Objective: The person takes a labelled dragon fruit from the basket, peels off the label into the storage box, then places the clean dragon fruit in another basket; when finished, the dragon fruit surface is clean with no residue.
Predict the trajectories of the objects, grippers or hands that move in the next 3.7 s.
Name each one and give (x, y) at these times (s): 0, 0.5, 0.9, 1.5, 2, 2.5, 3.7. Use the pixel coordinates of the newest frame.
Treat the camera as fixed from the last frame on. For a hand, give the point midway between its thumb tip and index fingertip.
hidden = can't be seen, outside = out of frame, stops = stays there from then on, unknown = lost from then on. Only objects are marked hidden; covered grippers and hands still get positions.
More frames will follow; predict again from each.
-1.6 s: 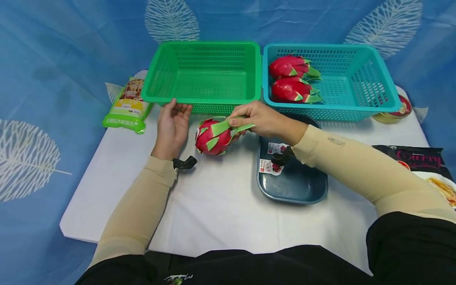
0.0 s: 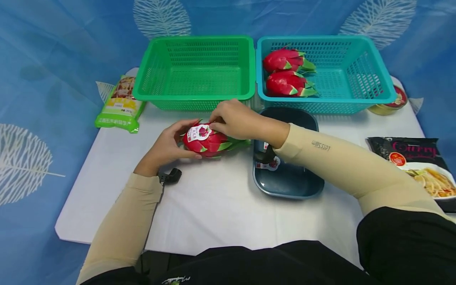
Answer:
white and red fruit label sticker: (199, 133) (198, 135) (224, 125) (279, 178) stops
right hand: (211, 125) (205, 129) (238, 123) (292, 175) (292, 174) (322, 124) unknown

